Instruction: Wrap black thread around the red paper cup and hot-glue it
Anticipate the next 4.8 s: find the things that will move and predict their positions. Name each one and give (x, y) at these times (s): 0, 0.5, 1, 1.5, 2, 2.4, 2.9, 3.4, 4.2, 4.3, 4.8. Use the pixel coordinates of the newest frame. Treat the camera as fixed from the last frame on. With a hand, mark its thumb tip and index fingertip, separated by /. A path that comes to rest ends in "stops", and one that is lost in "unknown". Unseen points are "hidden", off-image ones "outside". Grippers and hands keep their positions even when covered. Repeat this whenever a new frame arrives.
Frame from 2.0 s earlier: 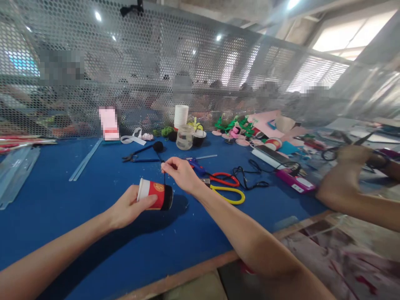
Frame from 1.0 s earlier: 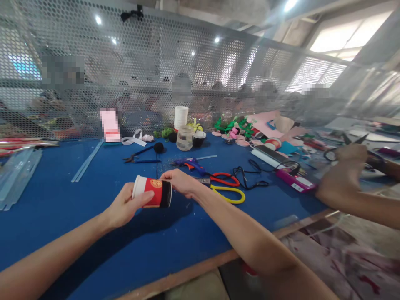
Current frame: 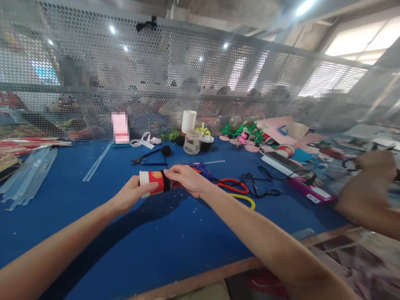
red paper cup: (155, 182) (156, 189) (159, 194) (159, 195) (158, 193) (156, 192) stops
blue hot glue gun: (201, 169) (201, 169) (201, 169) (201, 169) (198, 169) (197, 159) (191, 181) (190, 184) (190, 190) (189, 190) (189, 194)
left hand: (158, 182)/(161, 183) (162, 185)/(161, 189) (164, 187)/(160, 196) (165, 188)/(159, 197) (162, 187)/(155, 197) (159, 187)/(152, 197) (158, 187)/(152, 197) (158, 186)/(155, 196) (158, 185)/(150, 195) stops
right hand: (163, 171)/(170, 179) (174, 173)/(170, 175) (175, 176)/(166, 176) (176, 172)/(168, 174) (202, 175)/(202, 174) (194, 169)/(195, 169) (188, 190)/(197, 198) (189, 194)/(195, 199) (192, 195)/(189, 198) (192, 195)/(189, 198) (193, 199)/(193, 203)

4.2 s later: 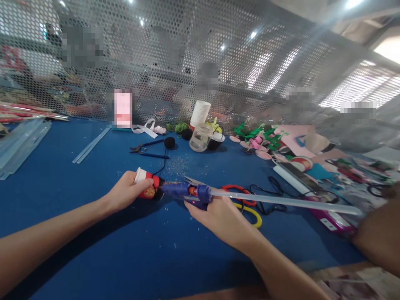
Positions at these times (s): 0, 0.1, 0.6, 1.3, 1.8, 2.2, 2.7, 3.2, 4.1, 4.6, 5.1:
blue hot glue gun: (189, 192) (189, 192) (188, 196) (187, 198) (187, 201) (191, 193) (192, 185) (191, 182) (191, 180) (192, 186) (191, 193)
left hand: (154, 180)/(143, 190) (153, 180)/(142, 190) (153, 181)/(143, 189) (154, 181)/(142, 190) (154, 181)/(142, 190) (155, 182)/(142, 191) (154, 183)/(145, 193) (154, 185)/(144, 195) (155, 187)/(149, 198) (154, 186)/(144, 195) (154, 184)/(145, 195)
right hand: (191, 199)/(187, 201) (192, 199)/(188, 201) (192, 203)/(191, 207) (192, 203)/(195, 209) (192, 205)/(195, 212) (195, 199)/(190, 203) (194, 194)/(192, 197) (191, 191)/(199, 202) (190, 190)/(199, 199) (193, 195)/(196, 201) (195, 199)/(192, 204)

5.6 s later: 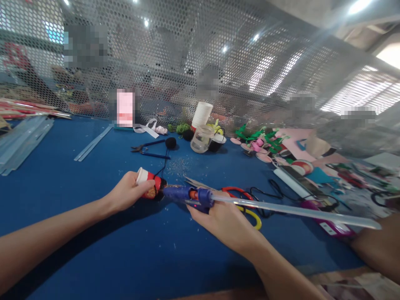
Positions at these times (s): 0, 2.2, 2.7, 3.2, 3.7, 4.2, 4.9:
red paper cup: (151, 185) (154, 189) (156, 192) (158, 196) (157, 194) stops
blue hot glue gun: (191, 196) (211, 172) stops
black thread: (165, 163) hidden (176, 168) (176, 169) (172, 170) (170, 170) (168, 169)
left hand: (155, 181)/(143, 191) (158, 191)/(146, 201) (162, 187)/(154, 196) (164, 194)/(155, 203) (161, 197)/(153, 206) (160, 195)/(151, 206) (161, 192)/(157, 200)

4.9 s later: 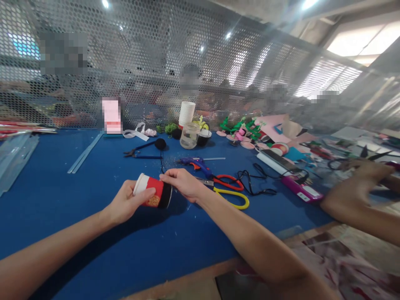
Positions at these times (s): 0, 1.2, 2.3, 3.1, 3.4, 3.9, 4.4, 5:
red paper cup: (153, 192) (148, 184) (149, 188) (148, 186) stops
blue hot glue gun: (198, 164) (198, 164) (195, 164) (187, 169) (184, 174) (184, 177) (184, 180) (183, 185)
black thread: (162, 169) (160, 165) (152, 162) stops
left hand: (157, 190)/(154, 198) (155, 178)/(155, 184) (154, 182)/(144, 194) (153, 181)/(141, 194) (153, 180)/(141, 193) (153, 180)/(139, 192) (152, 178)/(142, 192) (152, 178)/(144, 191)
right hand: (159, 175)/(164, 182) (163, 178)/(166, 182) (201, 169)/(200, 169) (182, 180)/(182, 184) (181, 186)/(181, 189) (181, 188)/(191, 198) (182, 192)/(194, 200) (186, 192)/(184, 195)

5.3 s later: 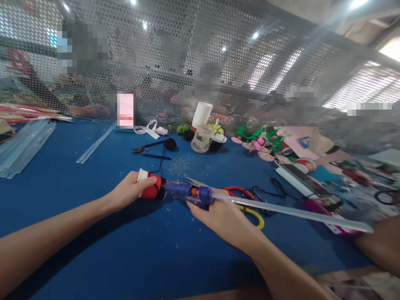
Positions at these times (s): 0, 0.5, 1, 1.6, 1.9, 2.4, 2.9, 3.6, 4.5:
blue hot glue gun: (191, 192) (191, 193) (194, 186) (195, 189) (192, 183) (195, 189) (194, 185) (189, 196) (202, 162)
right hand: (194, 201)/(190, 203) (193, 201)/(190, 204) (193, 194)/(194, 201) (195, 198)/(193, 200) (190, 194)/(199, 204) (196, 200)/(191, 203) (191, 195)/(196, 202) (191, 204)/(190, 206) (200, 167)/(202, 175)

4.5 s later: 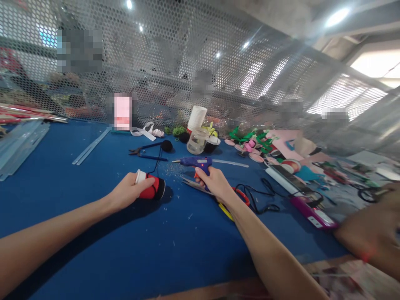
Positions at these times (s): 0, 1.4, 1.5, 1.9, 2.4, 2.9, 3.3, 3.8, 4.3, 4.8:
red paper cup: (151, 187) (154, 194) (155, 195) (158, 196) (157, 195) (157, 195) (157, 195) (157, 195) (153, 185) (149, 193)
blue hot glue gun: (198, 163) (204, 172) stops
black thread: (157, 163) (172, 171) (171, 172) (170, 173) (169, 174) (165, 172) (164, 171) (163, 171) (164, 167) (163, 170)
left hand: (156, 180)/(142, 190) (161, 183)/(152, 194) (161, 184)/(152, 195) (162, 190)/(148, 203) (161, 191)/(150, 204) (159, 193)/(146, 206) (159, 195)/(145, 207) (160, 192)/(148, 206) (158, 186)/(152, 197) (159, 181)/(157, 194)
right hand: (196, 168)/(198, 176) (172, 162)/(173, 169) (172, 162)/(173, 169) (169, 166)/(171, 173) (168, 168)/(170, 175) (164, 174)/(169, 181) (162, 177)/(167, 184) (162, 178)/(166, 184) (168, 172)/(164, 184) (161, 197)/(159, 190)

